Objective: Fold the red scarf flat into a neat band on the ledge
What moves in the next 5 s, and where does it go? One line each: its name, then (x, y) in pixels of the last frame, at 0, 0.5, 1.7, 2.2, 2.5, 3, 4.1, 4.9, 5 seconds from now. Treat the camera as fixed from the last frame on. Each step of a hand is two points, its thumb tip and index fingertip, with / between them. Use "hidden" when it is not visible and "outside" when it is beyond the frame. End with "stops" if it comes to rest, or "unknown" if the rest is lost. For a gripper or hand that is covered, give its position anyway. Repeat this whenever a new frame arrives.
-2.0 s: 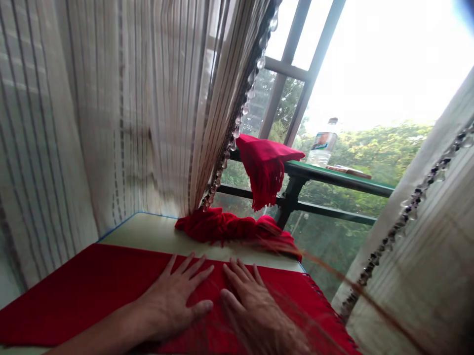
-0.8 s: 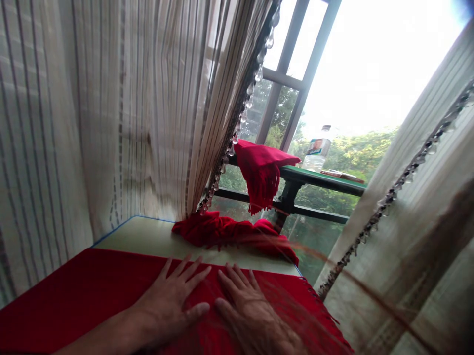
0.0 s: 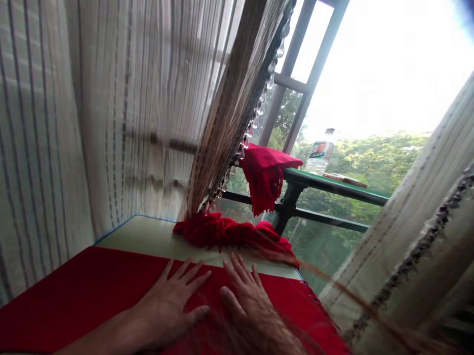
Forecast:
left hand: (213, 310)/(212, 274) (212, 305)/(211, 270) (214, 310)/(210, 274) (214, 307)/(212, 272) (213, 299)/(214, 264) (215, 309)/(213, 274) (211, 307)/(211, 272) (209, 304)/(210, 269) (208, 305)/(210, 269)
right hand: (219, 293)/(223, 263) (214, 302)/(219, 273) (218, 291)/(223, 261) (214, 300)/(220, 272) (213, 300)/(220, 271) (216, 294)/(220, 268) (241, 295)/(243, 273) (245, 315)/(247, 283) (268, 316)/(268, 287)

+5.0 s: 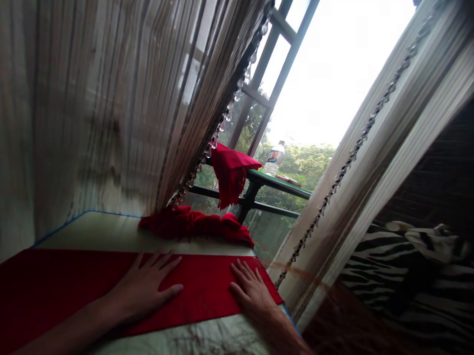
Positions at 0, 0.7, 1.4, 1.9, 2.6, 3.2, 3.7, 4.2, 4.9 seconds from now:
left hand: (181, 286)/(181, 258) (191, 311)/(190, 274) (172, 276)/(169, 254) (172, 280)/(167, 254) (176, 290)/(168, 258) (175, 285)/(171, 258) (173, 283)/(169, 259) (31, 273)/(27, 254) (43, 273)/(39, 254)
right hand: (230, 285)/(230, 265) (182, 301)/(183, 262) (198, 279)/(197, 259) (232, 258)/(232, 249) (201, 280)/(197, 264) (199, 282)/(199, 260) (200, 284)/(199, 262) (200, 282)/(199, 264) (203, 281)/(201, 264)

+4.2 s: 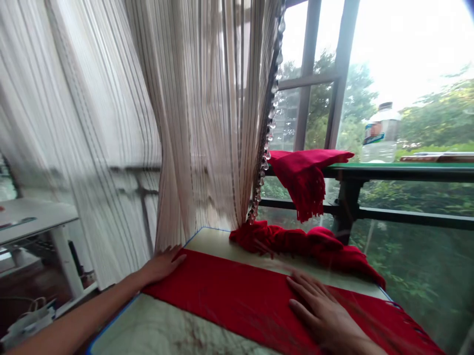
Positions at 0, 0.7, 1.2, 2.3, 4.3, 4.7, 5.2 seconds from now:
left hand: (185, 257)/(184, 246) (188, 258)/(187, 247) (205, 272)/(206, 255) (226, 280)/(231, 258) (247, 337)/(271, 327) (190, 272)/(203, 258) (188, 282)/(199, 259)
right hand: (288, 301)/(285, 279) (290, 300)/(287, 280) (291, 300)/(288, 280) (293, 303)/(289, 280) (308, 314)/(297, 283) unknown

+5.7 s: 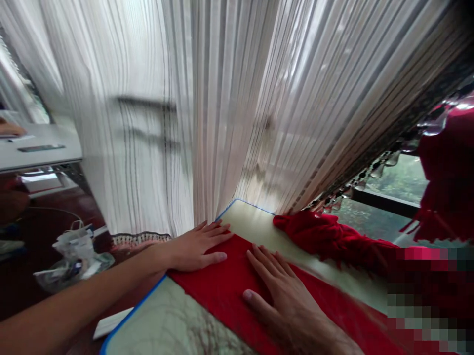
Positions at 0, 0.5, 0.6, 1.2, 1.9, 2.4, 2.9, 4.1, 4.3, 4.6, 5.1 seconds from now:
left hand: (226, 256)/(234, 233) (223, 299)/(241, 263) (219, 298)/(239, 280) (245, 291)/(251, 246) (267, 295)/(269, 254) (377, 353)/(351, 294) (356, 348)/(343, 299) (363, 352)/(348, 295) (358, 348)/(346, 297) (357, 348)/(345, 295) (356, 343)/(343, 292)
right hand: (243, 293)/(247, 251) (249, 300)/(247, 254) (248, 302)/(248, 253) (261, 326)/(259, 263) outside outside (357, 325)/(344, 283) outside (391, 341)/(371, 293) (401, 324)/(385, 285) outside

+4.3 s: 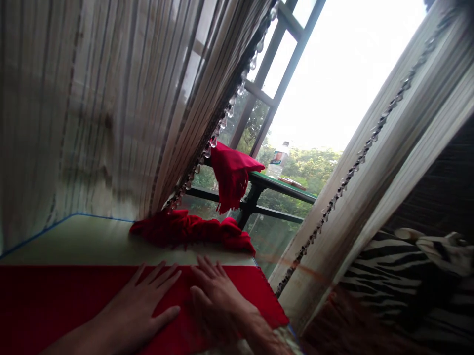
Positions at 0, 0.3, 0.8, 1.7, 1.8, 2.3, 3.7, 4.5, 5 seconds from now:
left hand: (179, 310)/(183, 276) (179, 310)/(182, 275) (179, 307)/(182, 273) (179, 308)/(183, 274) (179, 308)/(183, 274) (178, 308)/(183, 274) (179, 312)/(184, 275) (182, 319)/(185, 276) (181, 318)/(185, 275)
right hand: (197, 288)/(195, 263) (202, 273)/(200, 253) (258, 269)/(253, 271) (248, 267)/(252, 272) (247, 267)/(251, 270) unknown

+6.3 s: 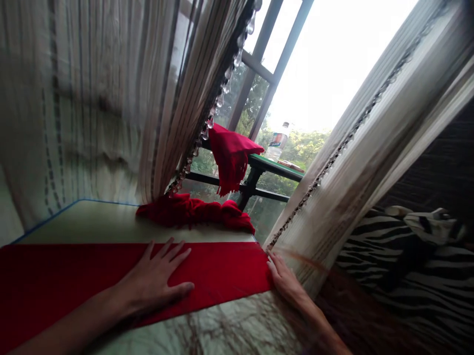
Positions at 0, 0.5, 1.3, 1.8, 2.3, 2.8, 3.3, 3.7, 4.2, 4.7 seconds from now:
right hand: (267, 262)/(264, 251) (210, 257)/(211, 241) (222, 239)/(219, 229) (215, 246)/(213, 234) (221, 244)/(219, 234) (189, 273)/(190, 246) (194, 268)/(193, 247) (191, 270)/(191, 246) (192, 270)/(193, 247) (192, 268)/(195, 244)

